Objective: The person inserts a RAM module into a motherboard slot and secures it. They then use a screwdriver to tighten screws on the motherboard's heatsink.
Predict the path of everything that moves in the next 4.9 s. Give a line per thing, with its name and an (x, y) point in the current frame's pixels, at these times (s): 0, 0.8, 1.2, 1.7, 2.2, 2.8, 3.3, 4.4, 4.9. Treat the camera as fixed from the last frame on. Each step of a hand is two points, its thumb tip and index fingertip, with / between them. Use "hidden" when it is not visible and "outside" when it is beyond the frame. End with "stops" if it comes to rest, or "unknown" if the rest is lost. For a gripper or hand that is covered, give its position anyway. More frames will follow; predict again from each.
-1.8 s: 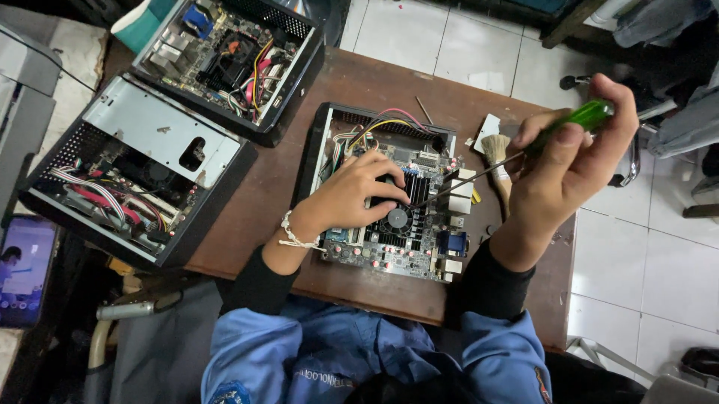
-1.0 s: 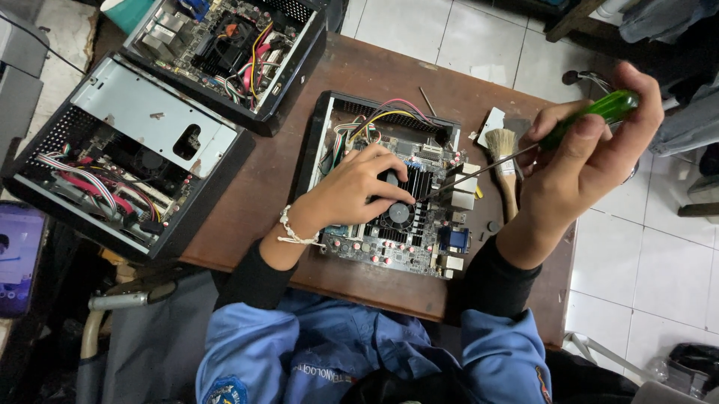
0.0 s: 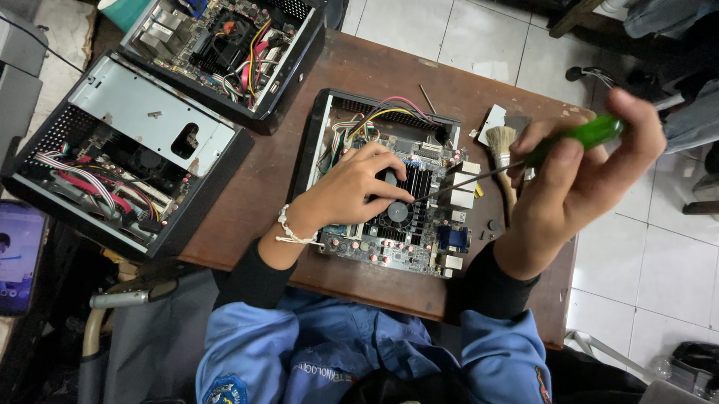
green-handled screwdriver: (535, 157) (513, 162) (500, 161) (485, 170) (638, 185) (659, 185) (625, 178) hidden (626, 222)
left hand: (391, 200)/(411, 202) (454, 200)/(433, 192) (443, 197)/(439, 192) (444, 212)/(428, 197) (402, 198)/(395, 206) (403, 184)/(397, 201) (414, 197)/(408, 195) (487, 223)/(484, 226) (390, 225)/(391, 216)
right hand: (574, 132)/(612, 105) (491, 158)/(534, 126) (502, 161)/(520, 118) (471, 174)/(459, 170) (625, 178)/(636, 148) (646, 181)/(663, 151) (609, 173)/(664, 137) unknown

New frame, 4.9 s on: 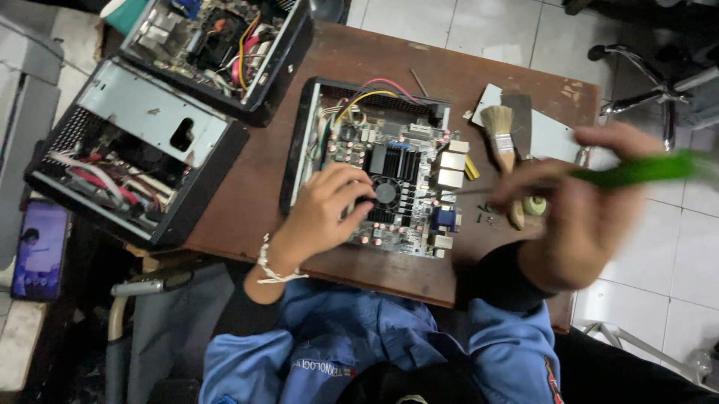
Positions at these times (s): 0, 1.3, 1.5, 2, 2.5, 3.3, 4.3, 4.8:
green-handled screwdriver: (584, 177) (468, 189) (470, 175) (457, 188) (454, 193) (441, 195) (441, 199) (459, 197)
left hand: (374, 204)/(375, 195) (392, 211)/(406, 192) (411, 210)/(420, 198) (416, 213)/(419, 205) (441, 205)/(452, 197) (461, 204)/(441, 186) (469, 198)/(438, 187) (470, 221)/(464, 194)
right hand: (570, 193)/(588, 147) (455, 192)/(466, 183) (454, 183)/(462, 177) (467, 158)/(504, 179) (456, 188)/(487, 175) (456, 163)/(486, 173) (453, 189)/(503, 180) (501, 217)/(471, 204)

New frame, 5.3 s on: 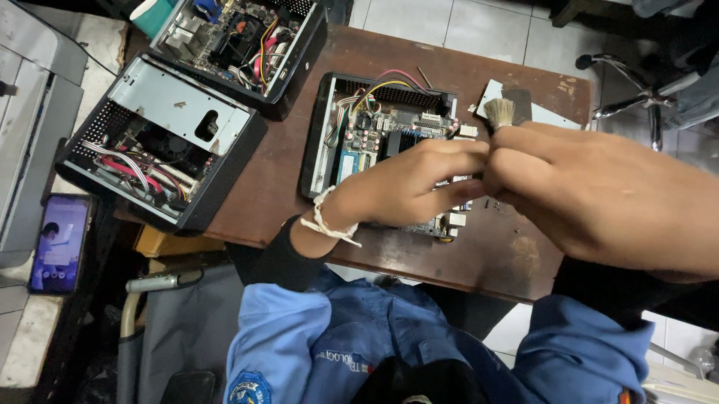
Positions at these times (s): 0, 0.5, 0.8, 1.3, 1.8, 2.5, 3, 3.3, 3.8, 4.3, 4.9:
green-handled screwdriver: (481, 177) (465, 167) (476, 141) (468, 196) (460, 165) (471, 134) (465, 151) (430, 142) (515, 147) (525, 132) (512, 129)
left hand: (485, 186)/(487, 185) (470, 190)/(471, 173) (473, 163)/(463, 151) (473, 215)/(491, 204) (476, 167)/(448, 160) (466, 140)/(447, 131) (460, 161)/(460, 156) (445, 168)/(442, 146) (439, 164)/(453, 148) (400, 195)/(407, 189) (398, 194)/(408, 189)
right hand: (513, 194)/(513, 187) (477, 171)/(463, 136) (465, 149)/(496, 126) (518, 219)/(502, 222) (477, 151)/(503, 147) (463, 116)/(460, 101) (484, 154)/(460, 129) (501, 161)/(498, 137) (555, 127)/(586, 86) (571, 108)/(591, 82) (543, 111)/(568, 77)

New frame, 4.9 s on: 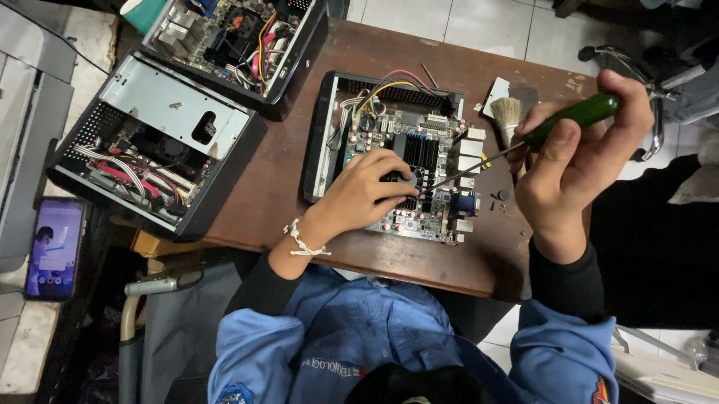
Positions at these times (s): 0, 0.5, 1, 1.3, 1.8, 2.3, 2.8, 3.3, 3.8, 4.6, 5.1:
green-handled screwdriver: (532, 139) (485, 152) (518, 169) (479, 188) (490, 179) (487, 197) (516, 125) (493, 126) (488, 129) (502, 113) (456, 150)
left hand: (404, 197)/(415, 193) (458, 181)/(466, 168) (477, 193)/(471, 181) (473, 199)/(462, 190) (459, 193)/(451, 186) (451, 202)/(460, 192) (390, 184)/(392, 173) (389, 189)/(393, 179) stops
right hand: (568, 121)/(597, 85) (506, 135)/(508, 125) (527, 169)/(555, 158) (545, 203)/(529, 205) (508, 182)/(505, 202) (497, 215)/(484, 191) (552, 124)/(563, 75) (518, 131)/(527, 96) (512, 136)/(520, 103) (531, 102)/(545, 69) (491, 147)/(462, 142)

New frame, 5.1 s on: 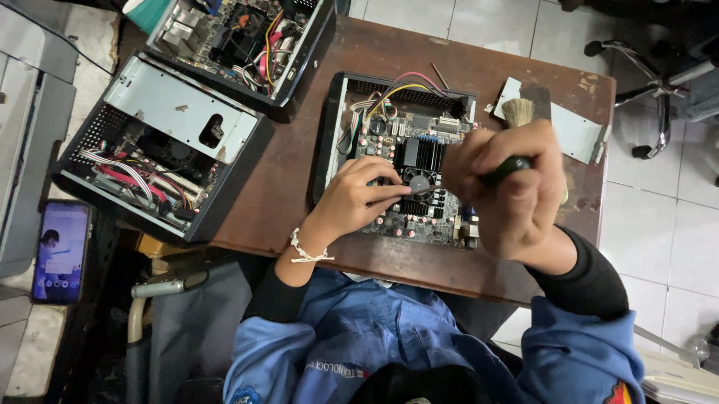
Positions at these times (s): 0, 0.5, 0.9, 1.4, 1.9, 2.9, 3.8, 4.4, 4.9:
green-handled screwdriver: (485, 175) (446, 163) (443, 194) hidden hidden hidden (453, 168) (457, 171) (455, 200)
left hand: (400, 197)/(410, 190) (420, 193)/(425, 185) (432, 199)/(426, 194) (412, 202)/(415, 185) (412, 201)/(408, 204) (423, 209)/(418, 201) (438, 191)/(419, 189) (479, 190)/(443, 181) (460, 214)/(468, 208)
right hand: (526, 176)/(489, 165) (459, 150)/(439, 183) (479, 178)/(457, 217) (410, 224)/(401, 251) (408, 171)/(398, 177) (459, 207)/(445, 218) (470, 128)/(506, 155) (464, 143)/(517, 163) (480, 211)/(502, 201)

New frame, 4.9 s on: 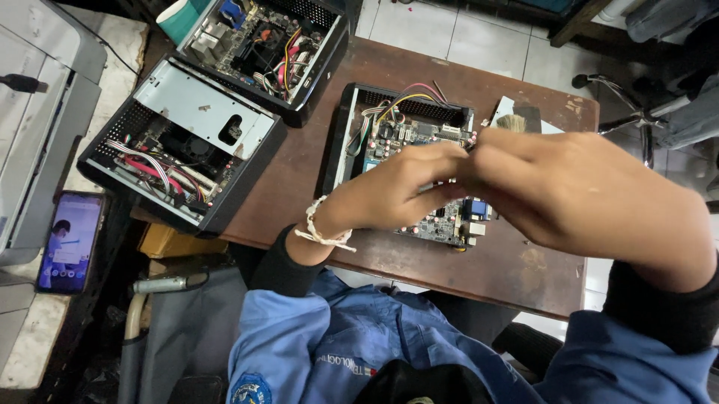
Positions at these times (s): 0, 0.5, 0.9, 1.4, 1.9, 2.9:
green-handled screwdriver: (458, 180) (468, 175) (453, 187) (465, 159) (445, 171) hidden
left hand: (463, 191)/(469, 189) (491, 193)/(481, 173) (485, 198)/(467, 176) (462, 179)/(461, 156) (437, 206)/(445, 183) (458, 185)/(451, 175)
right hand: (480, 188)/(499, 179) (507, 182)/(497, 178) (480, 172)/(499, 181) (459, 169)/(499, 157) (451, 211)/(448, 207) (452, 173)/(482, 183)

